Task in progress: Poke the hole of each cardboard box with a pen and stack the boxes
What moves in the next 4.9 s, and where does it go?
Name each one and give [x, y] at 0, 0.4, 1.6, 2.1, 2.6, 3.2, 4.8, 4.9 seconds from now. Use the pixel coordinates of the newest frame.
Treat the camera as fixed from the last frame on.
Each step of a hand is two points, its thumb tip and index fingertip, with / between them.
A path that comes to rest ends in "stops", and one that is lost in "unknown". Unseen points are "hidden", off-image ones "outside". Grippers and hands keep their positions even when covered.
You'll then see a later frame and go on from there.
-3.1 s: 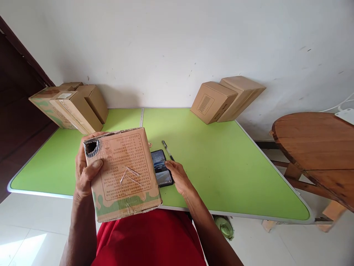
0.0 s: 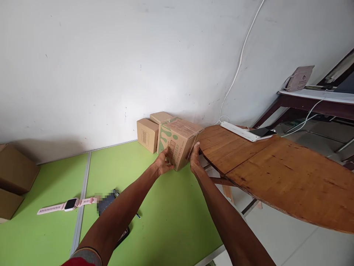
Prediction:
green-printed coconut cardboard box: [179, 142] [167, 150] stops
narrow cardboard box with white label: [8, 204] [8, 204] outside [35, 252] [67, 234] [46, 255] outside outside
left hand: [171, 148]/[171, 151] [163, 165]/[166, 170] outside outside/[35, 248] outside/[11, 247] outside outside/[7, 254] outside
right hand: [188, 140]/[190, 139] [194, 154]/[192, 157] outside unknown

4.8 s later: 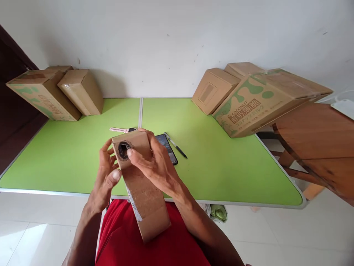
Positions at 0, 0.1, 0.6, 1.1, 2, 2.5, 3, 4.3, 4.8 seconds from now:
narrow cardboard box with white label: [142, 186] [140, 188] [139, 187] [155, 184] [154, 185] [149, 187] [136, 187] hidden hidden
black and clear pen: [176, 146] [176, 146] [176, 146] [234, 135] [210, 181] [235, 136] [181, 140] hidden [185, 144]
black smartphone: [167, 149] [167, 149] [167, 149] [167, 149] [167, 149] [167, 149] [167, 149] [178, 144] [139, 167]
left hand: [118, 167]/[113, 139] [114, 159]/[110, 137] [122, 158]/[120, 137] [152, 174]/[135, 130] [157, 176]/[137, 131] [144, 171]/[129, 133] [123, 162]/[117, 139] unknown
right hand: [126, 152]/[130, 135] [121, 154]/[126, 134] [178, 152]/[179, 149] [196, 138]/[198, 140] [157, 170]/[153, 165] [195, 132]/[191, 137] [185, 149]/[185, 153] [207, 133]/[162, 145] [156, 154]/[128, 167]

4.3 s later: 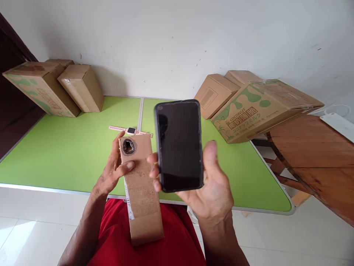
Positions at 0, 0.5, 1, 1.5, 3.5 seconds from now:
narrow cardboard box with white label: hidden hidden hidden [133, 188] [306, 158]
black smartphone: [179, 146] [140, 167] [144, 164] [171, 158] [164, 162]
right hand: [208, 136]/[163, 146] [157, 155]/[128, 167] [163, 150]/[139, 166] [190, 149]/[158, 153] [240, 169]/[249, 160]

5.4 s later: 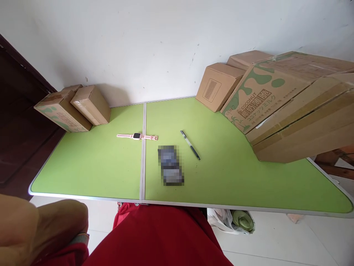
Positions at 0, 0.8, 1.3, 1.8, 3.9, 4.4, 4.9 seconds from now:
plain cardboard box with torn corner: [92, 105] [92, 105] [92, 105] [92, 105] [127, 160] [153, 172] [153, 191]

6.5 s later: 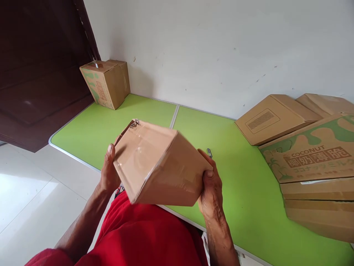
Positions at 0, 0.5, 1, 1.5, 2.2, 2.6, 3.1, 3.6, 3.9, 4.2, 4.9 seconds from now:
plain cardboard box with torn corner: [161, 164] [165, 163] [167, 193] [170, 221] [167, 225] [165, 226] [180, 214] [186, 223] [184, 221] [184, 219] [178, 210]
black and clear pen: [210, 154] [210, 154] [210, 154] [210, 154] [210, 154] [213, 163] hidden [311, 250] [338, 253] [347, 250] [211, 163]
right hand: [205, 167]/[195, 152] [196, 173]/[180, 172] [192, 176]/[179, 176] [199, 193]/[182, 166] [211, 172]/[208, 165] [212, 176]/[217, 182] [265, 211]/[266, 211] [211, 197]/[214, 195] [223, 200]/[225, 205] [227, 196]/[230, 202] [211, 177]/[210, 181]

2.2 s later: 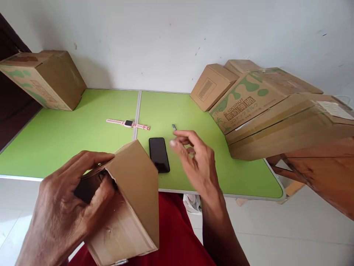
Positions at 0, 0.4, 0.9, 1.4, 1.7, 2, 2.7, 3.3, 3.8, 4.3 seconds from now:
plain cardboard box with torn corner: [126, 205] [126, 208] [142, 190] [146, 196] [145, 195] [145, 193] [139, 188] [132, 188] [120, 188] [103, 191]
black and clear pen: [175, 129] [176, 137] [231, 164] [210, 173] [225, 168] [228, 164] [177, 137] [175, 142] stops
black smartphone: [159, 154] [159, 154] [159, 154] [159, 154] [159, 154] [159, 154] [159, 154] [159, 154] [159, 154] [154, 150]
left hand: [115, 175]/[118, 165] [111, 192]/[128, 158] [131, 165]/[137, 146] [136, 173]/[144, 152] [133, 171]/[142, 150] [132, 170]/[140, 149] [128, 159]/[130, 147] [121, 163]/[123, 143] [104, 157]/[108, 147] [79, 169]/[83, 159]
right hand: [168, 144]/[167, 139] [179, 148]/[183, 151] [190, 159]/[188, 159] [162, 165]/[159, 162] [171, 163]/[170, 167] [172, 159]/[171, 163] [179, 148]/[180, 153] [154, 157]/[164, 154] [150, 156]/[160, 152] [147, 160]/[158, 149]

